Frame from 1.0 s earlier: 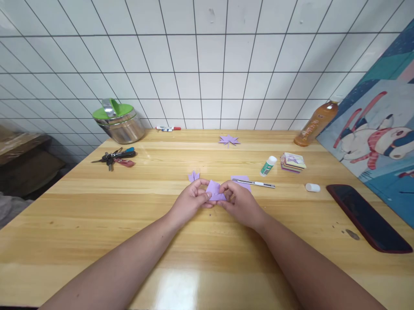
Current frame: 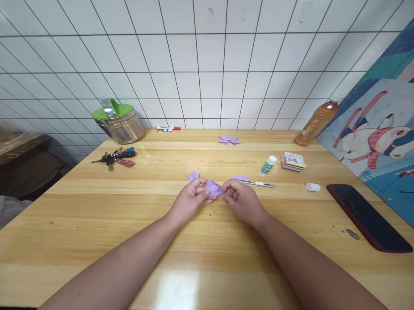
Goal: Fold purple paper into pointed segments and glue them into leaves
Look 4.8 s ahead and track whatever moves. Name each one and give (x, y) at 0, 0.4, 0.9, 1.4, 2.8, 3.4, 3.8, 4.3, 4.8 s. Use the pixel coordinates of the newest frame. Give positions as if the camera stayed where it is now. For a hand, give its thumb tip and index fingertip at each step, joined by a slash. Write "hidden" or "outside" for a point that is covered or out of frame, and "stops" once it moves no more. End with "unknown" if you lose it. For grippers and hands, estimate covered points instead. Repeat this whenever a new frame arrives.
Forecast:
folded purple paper: (214, 190) (213, 190) (212, 189) (215, 194) (215, 201) (217, 205) (218, 204) (215, 192) (214, 187)
left hand: (215, 190)/(211, 185) (215, 191)/(212, 186) (212, 189)/(207, 184) (217, 193)/(213, 190) (218, 196)/(217, 199) (216, 197)/(216, 205) (217, 202)/(217, 205) (212, 192)/(211, 191) (210, 189)/(212, 184)
right hand: (224, 196)/(222, 192) (226, 196)/(222, 195) (226, 198)/(220, 195) (223, 195)/(222, 188) (219, 198)/(217, 198) (218, 199)/(219, 202) (221, 200)/(219, 203) (220, 199)/(212, 198) (222, 197)/(211, 196)

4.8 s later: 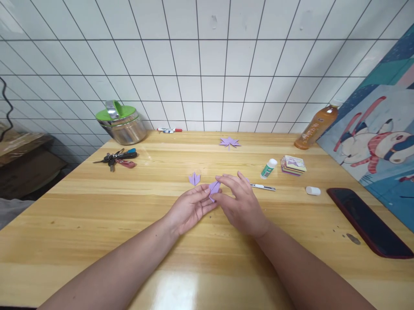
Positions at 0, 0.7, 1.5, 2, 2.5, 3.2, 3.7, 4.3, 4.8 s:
left hand: (210, 191)/(212, 186) (217, 196)/(215, 194) (219, 202)/(216, 203) (218, 201)/(215, 202) (217, 198)/(217, 199) (216, 198)/(213, 197) (216, 196)/(213, 195) (218, 200)/(216, 196) (220, 200)/(220, 194)
right hand: (223, 199)/(212, 198) (219, 194)/(221, 193) (219, 195)/(224, 202) (218, 203)/(218, 196) (224, 199)/(217, 192) (223, 198)/(218, 199) (234, 202)/(214, 193) (222, 200)/(217, 200) (222, 198)/(217, 185)

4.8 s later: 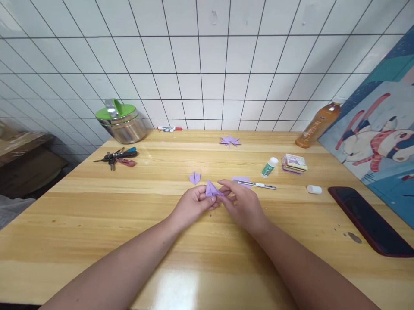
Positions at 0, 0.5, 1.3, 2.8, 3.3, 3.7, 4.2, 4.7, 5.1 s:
folded purple paper: (212, 190) (211, 192) (216, 193) (216, 188) (218, 189) (218, 199) (217, 192) (216, 200) (216, 201)
left hand: (221, 199)/(221, 193) (213, 191)/(217, 194) (222, 200)/(223, 204) (219, 198)/(214, 204) (221, 196)/(221, 201) (221, 206)/(217, 215) (216, 193)/(209, 188) (215, 198)/(215, 198) (216, 197)/(214, 194)
right hand: (223, 197)/(218, 184) (223, 198)/(215, 196) (220, 191)/(222, 195) (218, 193)/(219, 198) (222, 188)/(225, 198) (221, 194)/(219, 185) (219, 193)/(222, 194) (219, 198)/(218, 195) (219, 194)/(219, 198)

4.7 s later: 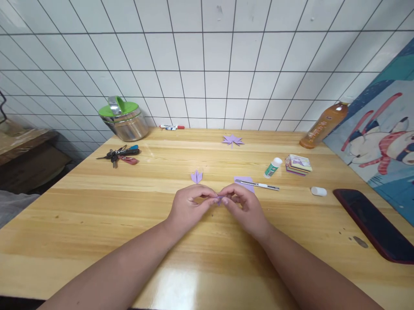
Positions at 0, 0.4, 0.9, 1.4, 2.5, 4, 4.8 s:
left hand: (218, 198)/(217, 197) (218, 197)/(217, 193) (215, 194)/(217, 196) (216, 194)/(214, 186) (216, 195)/(212, 187) (221, 197)/(221, 200) (220, 198)/(223, 198)
right hand: (222, 198)/(220, 195) (222, 194)/(222, 198) (221, 196)/(221, 198) (220, 196)/(222, 199) (222, 195)/(220, 194) (225, 196)/(232, 193) (230, 193)/(239, 191)

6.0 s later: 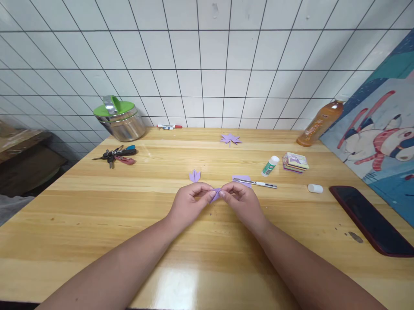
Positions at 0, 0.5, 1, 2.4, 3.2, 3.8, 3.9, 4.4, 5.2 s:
folded purple paper: (216, 195) (217, 197) (218, 198) (217, 199) (214, 200) (213, 203) (213, 203) (217, 200) (216, 201)
left hand: (216, 193)/(215, 195) (218, 198)/(220, 198) (218, 195)/(217, 197) (219, 196)/(216, 198) (216, 197)/(216, 196) (221, 204)/(219, 198) (220, 202)/(218, 198) (218, 196)/(217, 198) (217, 195)/(215, 196)
right hand: (220, 192)/(221, 194) (223, 192)/(220, 195) (217, 204)/(213, 192) (221, 196)/(219, 189) (227, 201)/(216, 197) (221, 199)/(215, 200) (222, 199)/(215, 201) (226, 198)/(217, 189) (224, 197)/(217, 189)

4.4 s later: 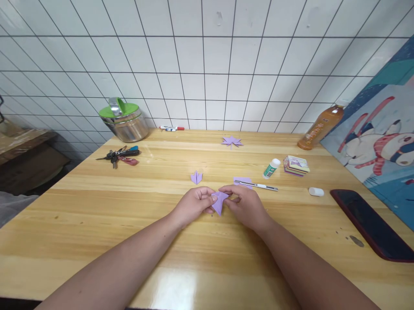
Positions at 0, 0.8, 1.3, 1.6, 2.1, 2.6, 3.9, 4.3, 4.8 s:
folded purple paper: (219, 201) (217, 202) (216, 202) (216, 202) (214, 201) (214, 203) (215, 196) stops
right hand: (227, 199)/(219, 191) (226, 198)/(219, 191) (225, 196)/(219, 196) (226, 199)/(222, 200) (223, 199)/(220, 196) (222, 199)/(222, 202) (224, 199)/(221, 197) (224, 197)/(219, 193) (222, 201)/(218, 203)

